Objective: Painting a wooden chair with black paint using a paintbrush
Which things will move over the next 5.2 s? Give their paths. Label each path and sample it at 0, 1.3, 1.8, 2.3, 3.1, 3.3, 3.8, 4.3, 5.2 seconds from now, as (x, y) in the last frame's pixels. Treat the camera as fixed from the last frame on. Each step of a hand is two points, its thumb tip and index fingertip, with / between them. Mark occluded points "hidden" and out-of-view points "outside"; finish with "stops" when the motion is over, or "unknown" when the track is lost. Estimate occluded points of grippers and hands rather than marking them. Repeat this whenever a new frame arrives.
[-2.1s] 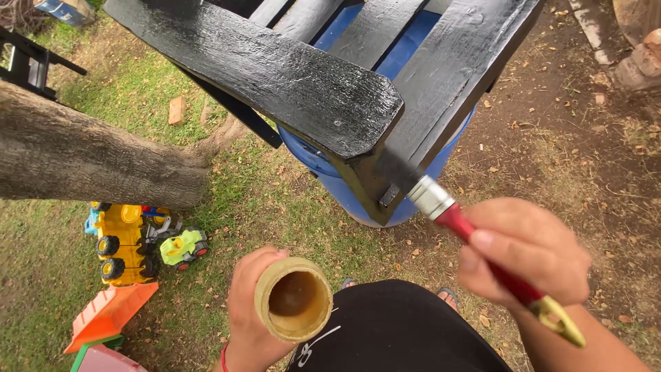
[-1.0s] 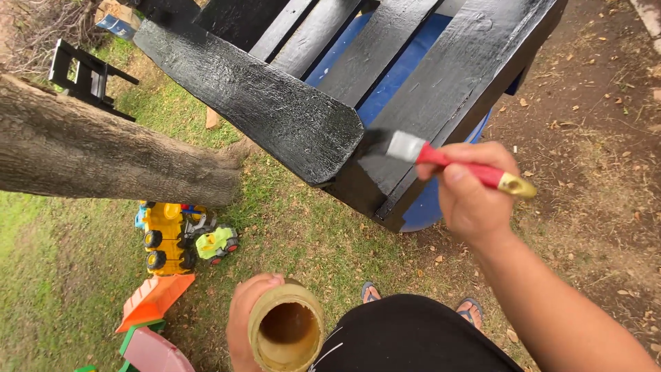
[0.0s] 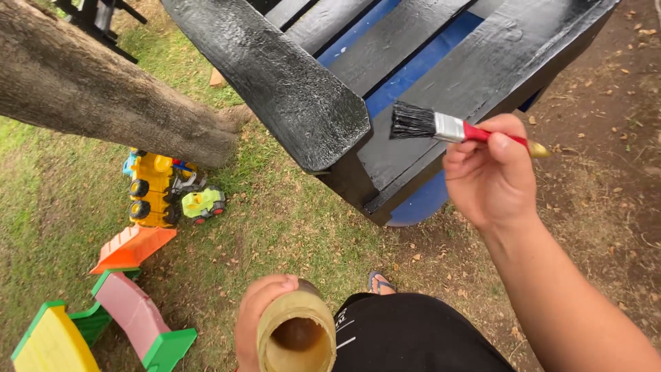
red-handled paintbrush: (470, 132) (471, 38) (465, 71) (507, 154) outside outside outside (507, 26) (415, 19)
yellowish paint jar: (296, 329) (431, 223) (473, 231) outside outside outside (468, 298) (470, 308) (484, 331)
left hand: (298, 309)/(289, 286) (479, 210)/(410, 196) (518, 209)/(442, 215) (513, 364)/(427, 359) outside outside (519, 272)/(439, 283) (500, 308)/(441, 299) (515, 339)/(455, 315)
right hand: (484, 138)/(483, 130) (484, 38)/(478, 32) (474, 67)/(469, 55) (505, 159)/(506, 145) outside outside outside (523, 14)/(517, 1) (407, 57)/(391, 38)

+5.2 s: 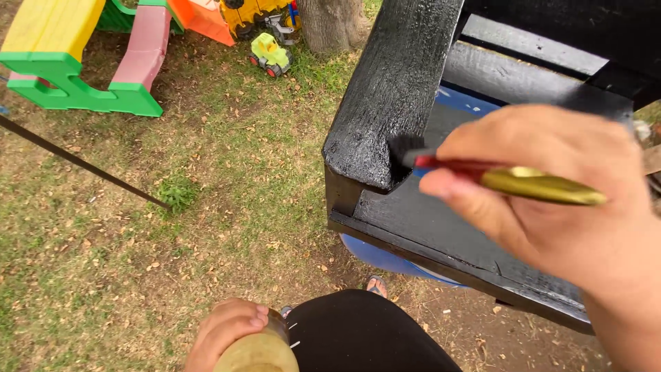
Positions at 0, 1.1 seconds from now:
red-handled paintbrush: (470, 170) outside
yellowish paint jar: (258, 349) (240, 350)
left hand: outside/(261, 321) outside/(244, 322)
right hand: (431, 181)/(446, 158) outside

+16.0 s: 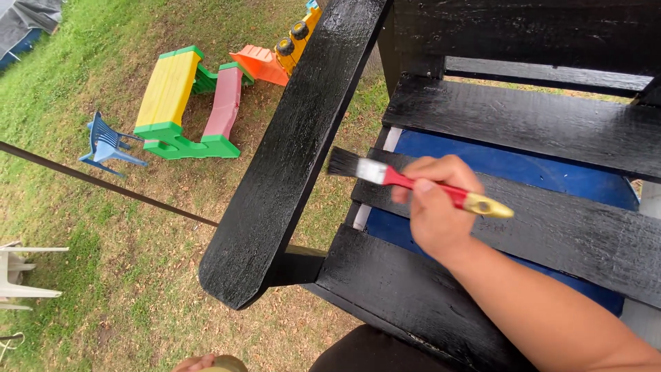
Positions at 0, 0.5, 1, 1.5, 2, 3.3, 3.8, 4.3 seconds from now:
red-handled paintbrush: (411, 183) (381, 214) (382, 169) (385, 184) (374, 225) (379, 316) (330, 344) outside
right hand: (420, 171)/(415, 175) (381, 208)/(376, 209) (395, 166)/(395, 170) (400, 180)/(394, 183) (388, 219)/(383, 220) (379, 321)/(374, 306) (324, 350)/(318, 337) outside

